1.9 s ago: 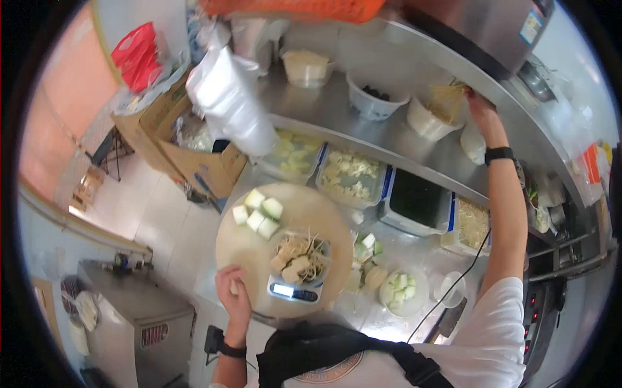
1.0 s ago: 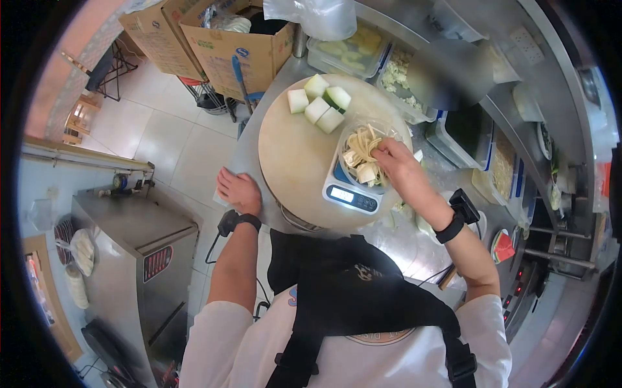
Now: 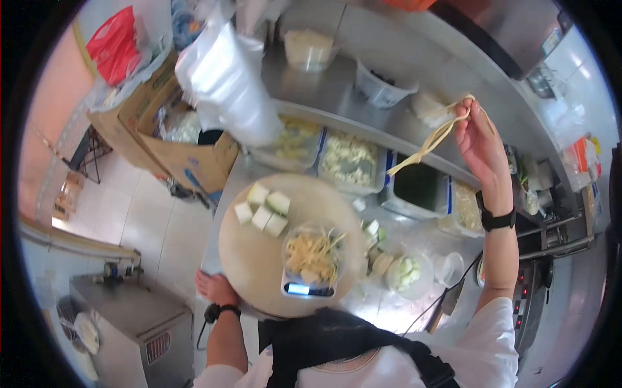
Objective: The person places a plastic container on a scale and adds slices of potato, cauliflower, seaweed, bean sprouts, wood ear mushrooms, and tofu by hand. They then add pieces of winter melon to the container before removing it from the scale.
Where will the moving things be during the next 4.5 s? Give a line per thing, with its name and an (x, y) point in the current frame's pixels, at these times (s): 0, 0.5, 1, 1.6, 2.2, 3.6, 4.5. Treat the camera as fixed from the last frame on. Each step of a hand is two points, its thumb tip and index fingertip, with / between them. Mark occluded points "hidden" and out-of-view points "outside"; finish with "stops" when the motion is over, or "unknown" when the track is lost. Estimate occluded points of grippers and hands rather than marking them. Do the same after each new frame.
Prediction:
few long yellow tofu skin strands: (432, 139) (446, 92) (442, 99) hidden hidden hidden hidden
dark wood ear mushrooms: (381, 80) (381, 80) (381, 80) (378, 74) (370, 159) (328, 241) (331, 243)
right hand: (477, 104)/(464, 106) (473, 70)/(469, 64) (455, 98)/(451, 93) (381, 82)/(381, 79) (374, 156)/(364, 146) (345, 240)/(341, 236) (347, 245)/(344, 241)

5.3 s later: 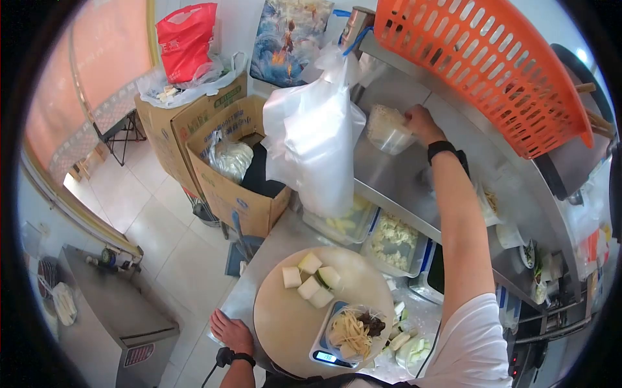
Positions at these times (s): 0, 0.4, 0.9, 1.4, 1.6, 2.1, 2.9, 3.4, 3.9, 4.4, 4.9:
bunch of white enoki mushrooms: hidden (396, 116) (411, 104) (428, 175) (434, 228) (364, 307) (364, 324) stops
right hand: (404, 120)/(406, 116) (401, 129)/(406, 123) (425, 105)/(425, 107) (444, 125)/(435, 124) (434, 243)/(421, 237) (377, 336)/(379, 325) (396, 352)/(391, 345) (389, 364)/(384, 361) (429, 325)/(427, 319) (373, 234)/(369, 230) (384, 247)/(383, 243)

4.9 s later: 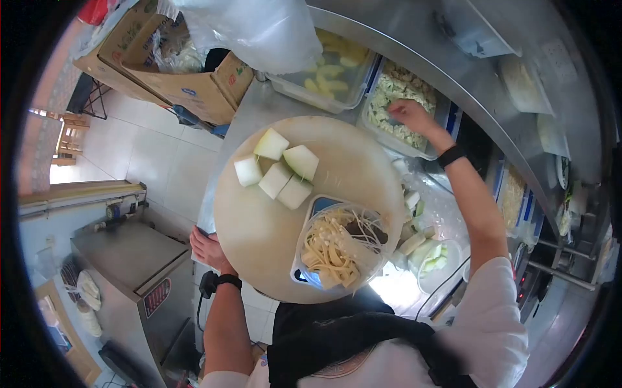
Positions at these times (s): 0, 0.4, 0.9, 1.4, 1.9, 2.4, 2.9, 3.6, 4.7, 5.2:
cauliflower floret: hidden (378, 108) (395, 112) (339, 276) (324, 271) stops
right hand: (391, 116)/(390, 111) (373, 113)/(376, 110) (403, 107)/(397, 107) (352, 287)/(356, 279) (339, 277)/(332, 270) (416, 271)/(408, 265) (371, 272)/(369, 266) (494, 193)/(494, 190) (304, 85)/(300, 78) (349, 77)/(346, 71)

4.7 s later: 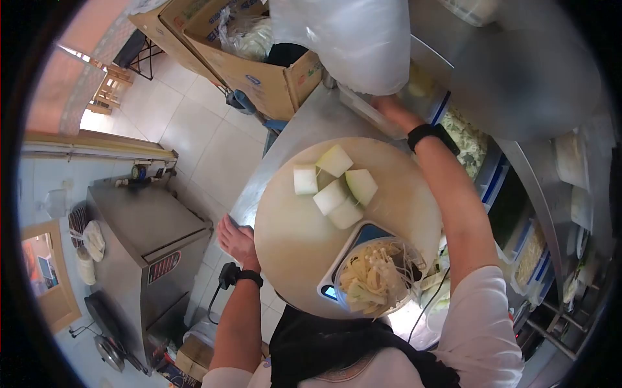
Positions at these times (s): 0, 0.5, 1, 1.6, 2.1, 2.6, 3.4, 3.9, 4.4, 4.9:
clear plastic food container: (380, 276) (380, 276) (380, 276) (380, 276) (381, 275) (445, 316) (458, 311) (389, 282) (390, 298) (390, 298)
bunch of yellow tofu skin strips: (369, 276) (369, 276) (369, 276) (369, 276) (369, 276) (369, 276) (369, 276) (369, 276) (400, 296) (403, 293)
yellow potato slice: hidden (418, 111) (408, 215) (438, 189) stops
left hand: (241, 228)/(224, 216) (242, 229)/(226, 218) (241, 228)/(226, 218) (241, 229)/(227, 220) (241, 228)/(227, 221) (243, 260)/(231, 247) (303, 339)/(313, 340) (386, 331)/(419, 314) (378, 303)/(423, 287) (378, 290)/(411, 276)
right hand: (370, 103)/(367, 94) (423, 112)/(421, 105) (419, 263)/(415, 255) (424, 305)/(425, 295) (405, 303)/(397, 294) (453, 331)/(447, 330) (467, 324)/(463, 327) (415, 295)/(411, 298) (414, 313)/(430, 306) (397, 297)/(407, 291)

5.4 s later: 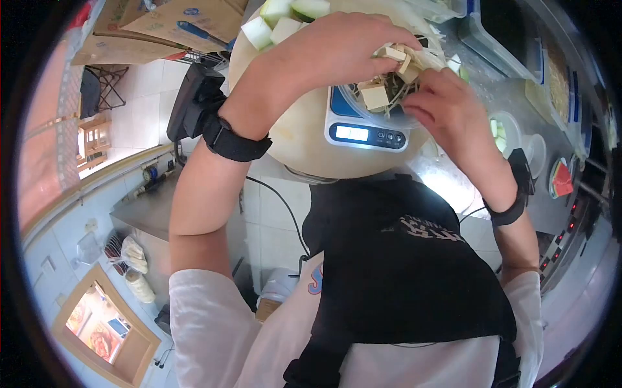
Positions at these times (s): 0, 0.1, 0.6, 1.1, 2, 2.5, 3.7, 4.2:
bunch of yellow tofu skin strips: (410, 66) (408, 65) (400, 56) (395, 54) (408, 58) stops
cauliflower floret: hidden hidden hidden (408, 91) (386, 100) (404, 91) (356, 64) (356, 64)
left hand: (387, 68)/(411, 46) (386, 85)/(415, 49) (369, 78)/(425, 42) (368, 69)/(418, 35) (385, 56)/(395, 39) (399, 105)/(407, 79) (348, 156)/(358, 148) (371, 162)/(384, 158)
right hand: (418, 117)/(418, 105) (426, 112)/(421, 93) (418, 88)/(414, 67) (427, 91)/(425, 77) (414, 109)/(417, 86) (438, 95)/(435, 84) (494, 140)/(501, 125) (510, 141)/(511, 130)

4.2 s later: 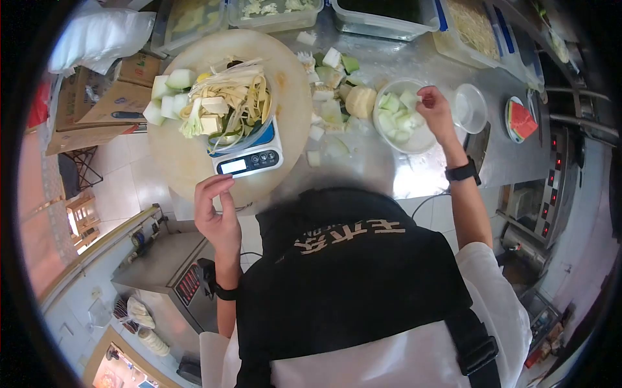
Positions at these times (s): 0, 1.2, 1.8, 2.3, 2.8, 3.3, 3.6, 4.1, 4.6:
dark wood ear mushrooms: (235, 64) (235, 64) (235, 64) (235, 64) (235, 64) (235, 64) (235, 64) (235, 64) (225, 78)
bunch of white enoki mushrooms: (234, 76) (234, 76) (234, 76) (234, 76) (234, 76) (234, 76) (234, 76) (234, 76) (236, 105)
pale green sliced winter melon: (411, 100) (252, 118) (244, 116) (238, 130) (238, 130) (232, 133) (226, 136) (235, 127) (235, 127)
left hand: (226, 188)/(231, 182) (210, 187)/(210, 180) (231, 149)/(217, 136) (200, 166)/(191, 160) (191, 162)/(181, 153) (195, 124)/(191, 104) (193, 117)/(194, 98) (238, 153)/(197, 95) (239, 153)/(216, 105)
right hand: (422, 105)/(418, 93) (228, 104)/(236, 105) (236, 118)/(237, 101) (257, 97)/(248, 84) (224, 81)/(214, 74) (236, 141)/(228, 137) (236, 141)/(220, 137) (237, 80)/(226, 73) (220, 76)/(210, 70)

